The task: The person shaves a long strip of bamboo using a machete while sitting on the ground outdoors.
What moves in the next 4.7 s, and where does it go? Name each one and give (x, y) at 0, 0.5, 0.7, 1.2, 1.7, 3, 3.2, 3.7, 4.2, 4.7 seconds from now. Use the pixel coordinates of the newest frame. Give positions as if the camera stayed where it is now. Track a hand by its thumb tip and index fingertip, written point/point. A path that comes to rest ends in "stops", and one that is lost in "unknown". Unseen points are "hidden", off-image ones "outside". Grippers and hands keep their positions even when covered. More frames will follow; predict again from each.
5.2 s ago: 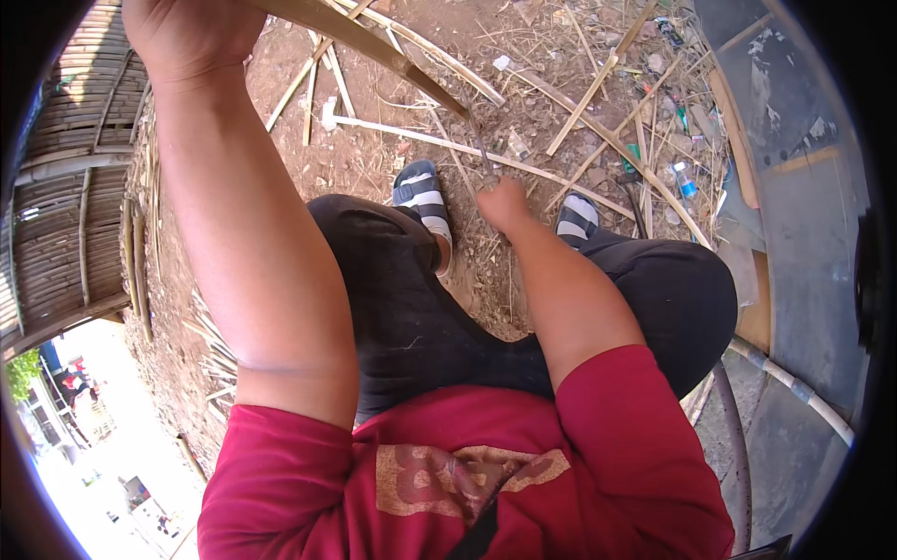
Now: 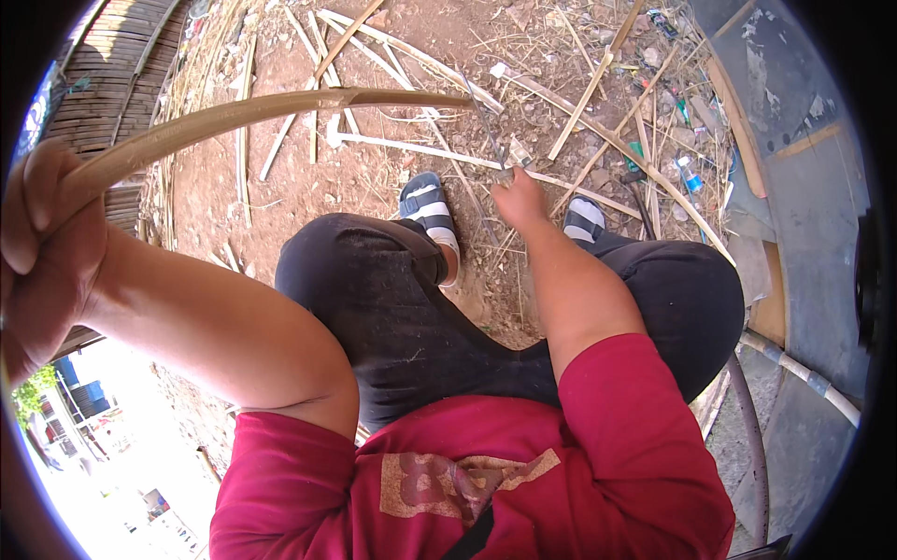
machete with wooden handle: (496, 144) (514, 132) (486, 110) (371, 24) outside (554, 21) outside outside outside (733, 52)
bamboo strip: hidden (252, 95) (257, 64) (162, 161) (169, 268) (87, 174) (115, 174) (146, 285) (268, 299) (277, 274)
right hand: (498, 188)/(512, 173) (500, 170)/(508, 167) (477, 155)/(484, 151) (394, 120)/(389, 108) (424, 109)/(421, 83) (595, 120)/(595, 79) (620, 71)/(624, 70) (602, 8)/(607, 12) (591, 31)/(595, 31) (695, 91)/(697, 93)

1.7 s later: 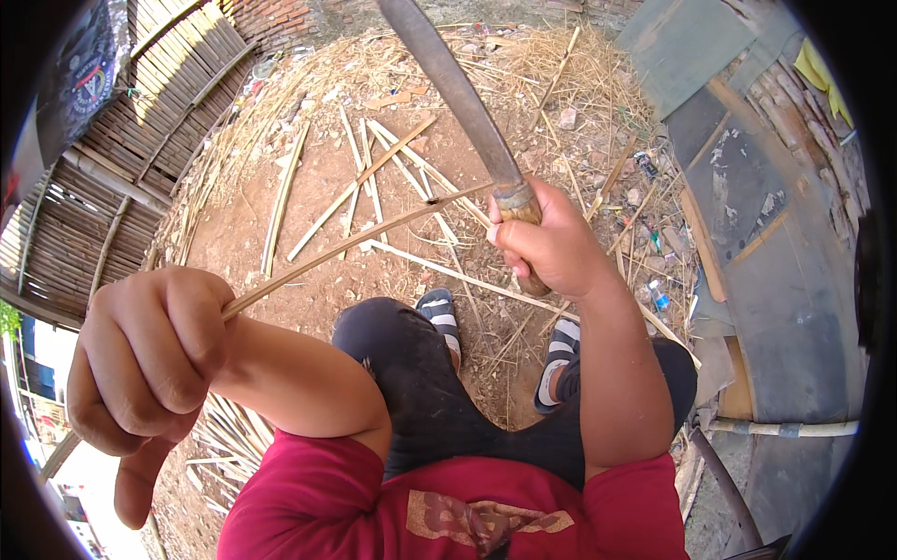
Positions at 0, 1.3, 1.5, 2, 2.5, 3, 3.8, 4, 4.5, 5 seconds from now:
machete with wooden handle: (488, 143) (564, 184) (612, 162) (616, 149) (605, 158) (670, 195) (699, 204) (714, 212) (717, 219) (724, 228)
bamboo strip: (273, 284) (232, 172) (217, 188) (168, 304) (268, 368) (283, 348) stops
left hand: (148, 534)/(146, 433) (44, 309)/(134, 248) (177, 105)/(173, 162) (185, 311)/(180, 335) (290, 400)/(260, 397) (326, 411)/(327, 417) (507, 282)/(494, 265) (515, 302)/(506, 282) (561, 303)/(554, 284) (536, 273)/(533, 263)
right hand: (496, 235)/(493, 220) (581, 251)/(584, 224) (598, 220)/(601, 219) (592, 185)/(595, 186) (584, 198)/(587, 197) (643, 226)/(645, 227) (685, 211)/(679, 212) (710, 213)/(703, 214) (722, 227)/(710, 218) (728, 234)/(717, 229)

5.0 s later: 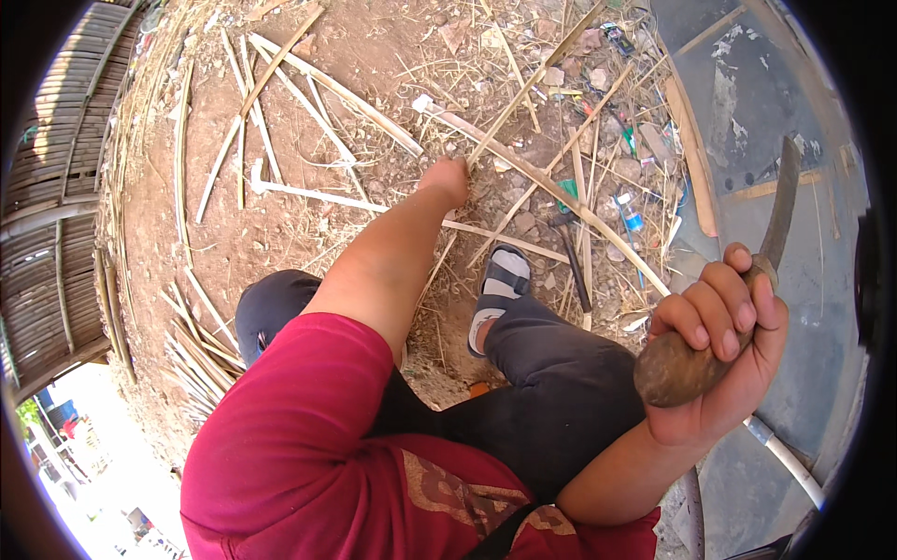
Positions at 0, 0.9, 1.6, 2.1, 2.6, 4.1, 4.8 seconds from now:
machete with wooden handle: (765, 259) (777, 283) (771, 279) (775, 283) (784, 284) (309, 125) (326, 201)
bamboo strip: (533, 80) (433, 36) (318, 36) stops
long wide bamboo strip: (541, 178) (541, 178) (556, 186) (544, 199) (423, 128) (94, 252) hidden
left hand: (461, 185)/(458, 170) (423, 134)/(418, 133) (510, 176)/(510, 149) (485, 174)/(489, 156) (357, 92)/(369, 63) unknown
right hand: (766, 271)/(750, 255) (770, 294)/(763, 275) (769, 293)/(757, 282) (772, 299)/(759, 282) (769, 279)/(754, 279) (337, 219)/(349, 175) (330, 251)/(339, 207)

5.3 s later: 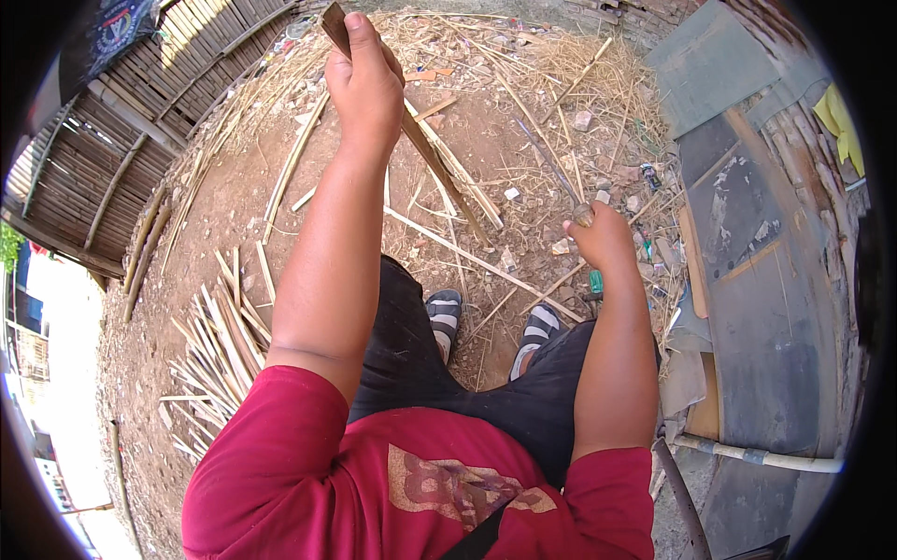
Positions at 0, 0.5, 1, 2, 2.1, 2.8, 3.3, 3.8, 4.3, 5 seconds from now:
machete with wooden handle: (565, 186) (537, 218) (547, 186) (467, 222) (470, 211) (477, 206) (466, 208) (476, 206) (468, 199) (460, 239)
long wide bamboo strip: (416, 137) (419, 120) (381, 134) (364, 139) (364, 142) (385, 144) (389, 142) (382, 145) stops
left hand: (355, 15)/(375, 51) outside/(381, 30) (304, 36)/(331, 66) (278, 49)/(312, 82) (275, 49)/(308, 82) (281, 51)/(317, 72) (293, 54)/(328, 71) (285, 61)/(317, 76) stops
right hand: (567, 227)/(594, 211) (546, 251)/(565, 226) (533, 227)/(545, 229) (464, 259)/(484, 255) (464, 251)/(485, 246) (461, 253)/(477, 242) (455, 253)/(468, 244) (461, 261)/(476, 252) (456, 249)/(469, 236) (458, 279)/(472, 270)

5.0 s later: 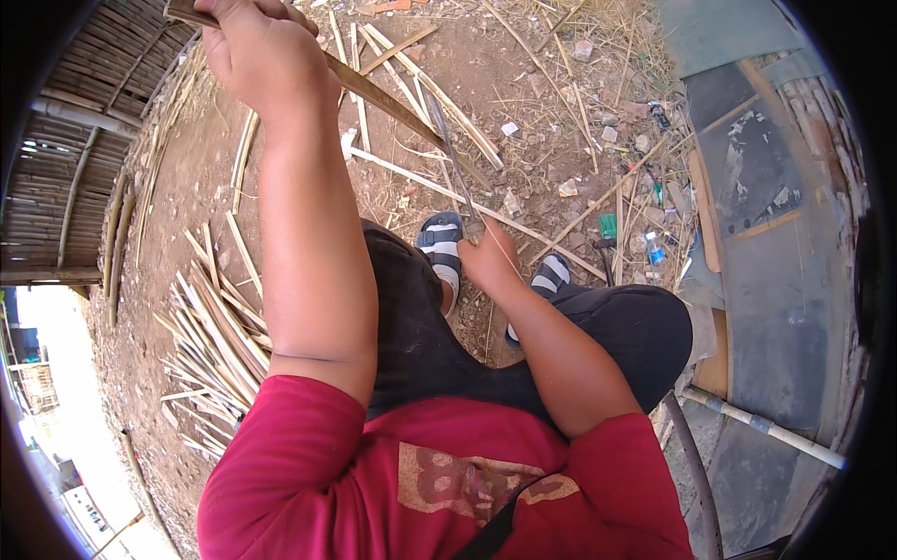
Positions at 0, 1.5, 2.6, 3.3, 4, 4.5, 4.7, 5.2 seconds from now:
machete with wooden handle: (464, 189) (571, 120) (484, 160) (482, 170) (506, 137) (484, 175) (512, 134) (489, 163)
long wide bamboo strip: (364, 88) (400, 78) (413, 85) (415, 84) (416, 107) (406, 89) (411, 94) (398, 87)
left hand: outside/(250, 3) outside outside outside outside outside outside outside/(296, 1)
right hand: (465, 238)/(479, 225) (551, 163)/(563, 162) (481, 207)/(495, 189) (484, 220)/(495, 210) (487, 183)/(503, 172) (477, 217)/(482, 209) (488, 187)/(497, 176) (473, 212)/(481, 205)

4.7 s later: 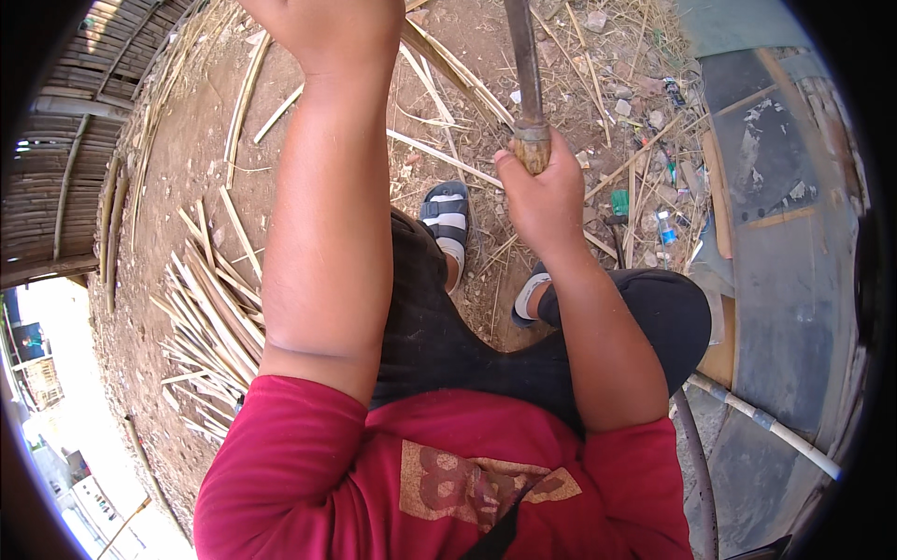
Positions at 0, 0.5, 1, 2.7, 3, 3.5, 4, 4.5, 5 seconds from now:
machete with wooden handle: (530, 101) (502, 132) (493, 143) (501, 144) (501, 135) (494, 151) (506, 125) (492, 141) (536, 100)
long wide bamboo strip: (421, 43) (403, 37) (419, 33) (443, 64) (437, 51) (441, 72) (444, 61) (430, 50) (432, 57)
right hand: (502, 157)/(512, 145) (484, 184)/(492, 177) (492, 195)/(505, 182) (493, 191)/(509, 177) (487, 180)/(496, 183) (496, 188)/(508, 177) (493, 174)/(499, 168) (485, 192)/(492, 186) (496, 167)/(509, 151)

